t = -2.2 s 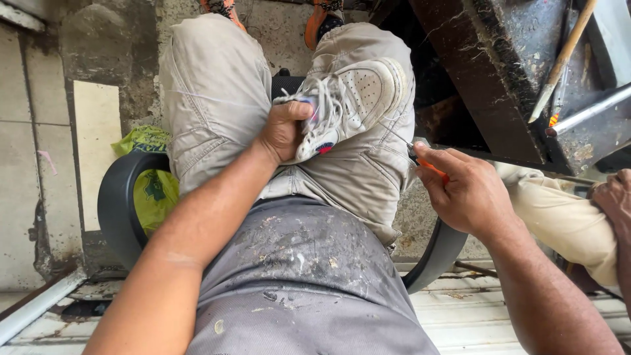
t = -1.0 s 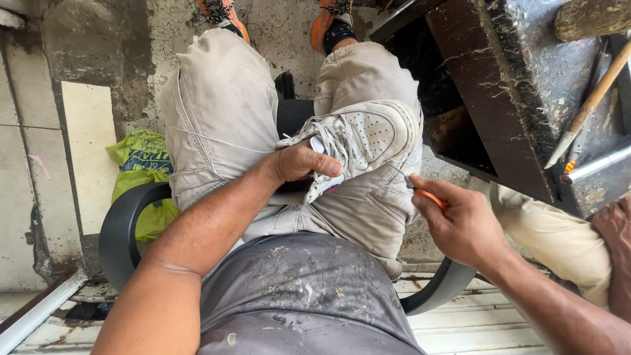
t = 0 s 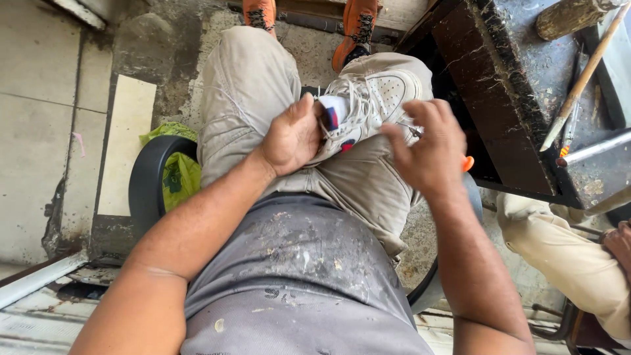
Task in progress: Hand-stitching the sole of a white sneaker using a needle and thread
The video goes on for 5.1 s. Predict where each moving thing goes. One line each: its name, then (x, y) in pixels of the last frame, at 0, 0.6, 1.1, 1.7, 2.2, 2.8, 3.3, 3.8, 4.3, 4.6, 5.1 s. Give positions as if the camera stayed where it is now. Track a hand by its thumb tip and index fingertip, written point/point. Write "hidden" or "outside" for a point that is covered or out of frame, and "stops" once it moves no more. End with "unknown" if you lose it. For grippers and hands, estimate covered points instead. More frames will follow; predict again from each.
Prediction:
white sneaker: (363, 110) (348, 121) (341, 121) (340, 118) (340, 118) (339, 120) (347, 117) (357, 113) (359, 112) (353, 112) (335, 100)
orange-handled stitching awl: (465, 163) (465, 163) (465, 163) (465, 163) (465, 163) (465, 163) (465, 165) (465, 167) (464, 169) (482, 161) (519, 144)
white stitching thread: (242, 116) (273, 127) (297, 120) (301, 157) (308, 147) (308, 129) (318, 105) (251, 127) (250, 128) (248, 125) (438, 102)
left hand: (313, 88)/(351, 102) (230, 118)/(222, 102) (270, 123)/(270, 97) (277, 159)/(282, 136) (270, 143)/(273, 122) (252, 131)/(256, 113) (284, 103)/(284, 77) (348, 80)/(370, 91) (360, 102)/(366, 100) (334, 118)/(335, 116) (331, 109)/(342, 105)
right hand: (378, 124)/(404, 107) (386, 112)/(388, 99) (383, 119)/(391, 94) (333, 134)/(325, 122) (388, 131)/(404, 130) (350, 115)/(372, 80) (373, 121)/(374, 112) (396, 124)/(406, 123) (399, 118)/(409, 125) (387, 124)/(400, 120) (461, 101)/(489, 137)

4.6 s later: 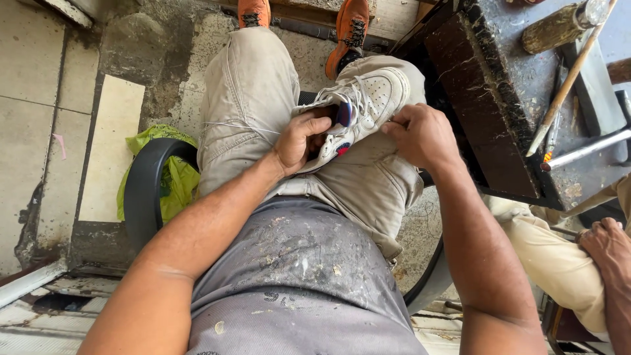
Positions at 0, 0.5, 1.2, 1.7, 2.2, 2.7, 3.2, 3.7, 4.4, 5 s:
white sneaker: (355, 116) (334, 105) (340, 106) (343, 105) (348, 105) (340, 109) (340, 109) (338, 111) (347, 101) (338, 112)
orange-handled stitching awl: (476, 164) (510, 148) (353, 214) stops
white stitching thread: (246, 128) (432, 106) (427, 141) (431, 122) (449, 111) (445, 118) (300, 137) (253, 181) (267, 194) (406, 114)
left hand: (335, 121)/(336, 120) (330, 114)/(340, 109) (332, 129)/(340, 128) (335, 131)/(340, 127) (333, 135)/(334, 127) (158, 127)/(138, 89) (300, 151)/(293, 159) (221, 210)/(201, 229) (230, 249)/(207, 266) (194, 165)/(158, 130)
right hand: (384, 128)/(397, 125) (457, 107)/(483, 142) (404, 149)/(416, 143) (474, 148)/(467, 155) (492, 125)/(474, 119) (525, 135)/(520, 124) (374, 115)/(423, 75) (356, 105)/(397, 108) (313, 134)/(314, 137) (376, 63)/(377, 56)

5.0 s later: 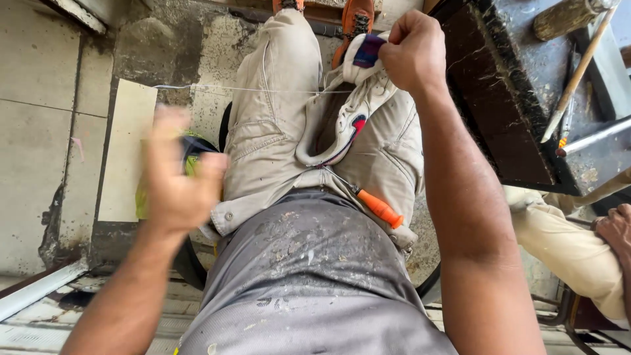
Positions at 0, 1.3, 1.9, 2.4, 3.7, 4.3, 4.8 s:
white sneaker: (353, 104) (363, 100) (361, 102) (365, 101) stops
orange-handled stitching awl: (371, 202) (427, 150) (436, 141) (436, 138) (437, 132) (437, 136) (438, 127)
left hand: (223, 156)/(190, 122) (355, 82)/(366, 72) (357, 90)/(365, 74) (366, 94)/(372, 79) (366, 98)/(372, 86) (365, 99)/(372, 84) (373, 104)/(379, 88)
right hand: (389, 54)/(390, 47) (429, 162)/(429, 144) (440, 151)/(441, 135) (444, 142)/(436, 126) (441, 138)/(432, 110) (444, 146)/(436, 121) (450, 142)/(427, 111)

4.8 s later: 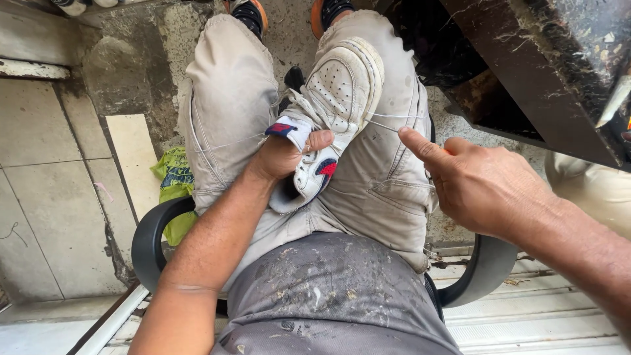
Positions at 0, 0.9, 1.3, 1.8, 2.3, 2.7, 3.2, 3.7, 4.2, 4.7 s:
white sneaker: (327, 123) (326, 121) (325, 122) (326, 122) (324, 124) (325, 122) (324, 123) (325, 124) (323, 121) (336, 139)
orange-handled stitching awl: (424, 146) (419, 140) (434, 152) (421, 149) (415, 149) (428, 145) (427, 144) (426, 146) (409, 130) (472, 184)
left hand: (334, 133)/(340, 103) (334, 135)/(341, 122) (331, 133)/(343, 104) (335, 135)/(345, 110) (333, 136)/(338, 123) (332, 136)/(339, 128) (333, 135)/(344, 112) (333, 136)/(343, 109) (337, 135)/(337, 118) (338, 148)/(342, 125)
right hand: (437, 176)/(405, 130) (424, 154)/(385, 120) (431, 173)/(418, 117) (435, 168)/(415, 148) (428, 166)/(408, 144) (428, 163)/(406, 142) (430, 160)/(406, 141) (420, 162)/(401, 141) (390, 143)/(385, 121) (378, 153)/(391, 152)

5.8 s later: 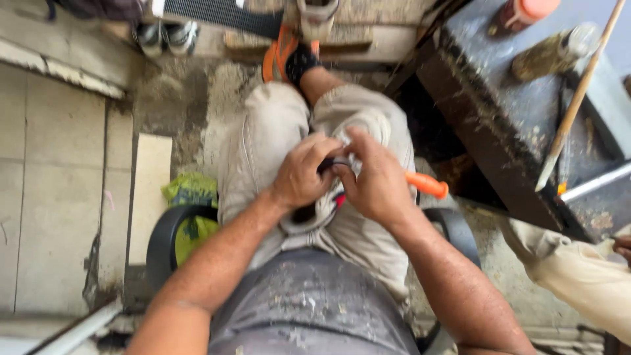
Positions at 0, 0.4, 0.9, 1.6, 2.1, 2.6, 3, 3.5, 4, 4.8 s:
white sneaker: (330, 187) (333, 174) (330, 171) (338, 172) (333, 174) (326, 173) (330, 172) (331, 176) (333, 169) (323, 153)
orange-handled stitching awl: (420, 182) (420, 182) (420, 182) (422, 191) (424, 197) (443, 187) (459, 178) (467, 178) (457, 169) (544, 188)
white stitching thread: hidden (301, 168) (301, 186) (255, 184) (260, 188) (255, 194) (239, 184) (241, 188) (241, 185) hidden
left hand: (347, 172)/(346, 143) (278, 179)/(278, 174) (256, 171)/(263, 181) (346, 161)/(359, 153) (345, 163)/(358, 159) (334, 178)/(334, 178) (336, 176)/(333, 169) (337, 175)/(331, 168) (338, 179)/(333, 170) (324, 157)/(327, 143)
right hand: (336, 165)/(353, 129) (367, 137)/(373, 125) (366, 140)/(370, 127) (372, 162)/(380, 160) (372, 163)/(376, 164) (365, 168)/(375, 163) (368, 172)/(407, 173) (415, 168)/(406, 168) (376, 168)/(395, 167) (431, 148)/(472, 166)

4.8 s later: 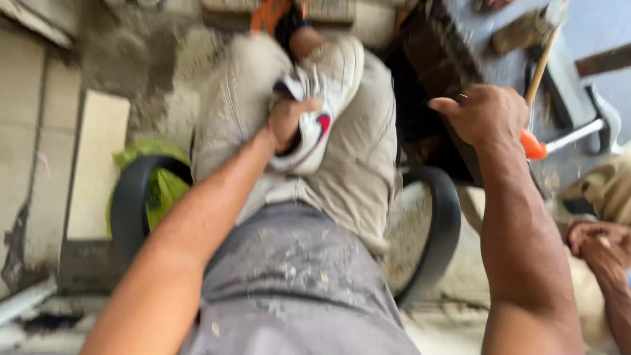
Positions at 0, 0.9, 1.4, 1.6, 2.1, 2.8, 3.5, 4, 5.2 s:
orange-handled stitching awl: (523, 141) (347, 206) stops
white stitching thread: hidden (367, 90) (382, 78) (379, 91) (377, 92) (372, 94) (377, 85) (368, 97) (369, 93)
left hand: (322, 107)/(323, 95) (323, 114)/(325, 93) (328, 110)/(327, 99) (325, 117)/(322, 107) (327, 123)/(327, 97) (325, 118)/(329, 97) (322, 113)/(323, 95) stops
right hand: (427, 102)/(463, 121) (368, 95)/(375, 84) (404, 90)/(408, 88) (393, 99)/(410, 78) (371, 101)/(393, 83) (373, 97)/(385, 83) (377, 98)/(393, 80) (374, 99)/(376, 91) (372, 98)/(384, 80)

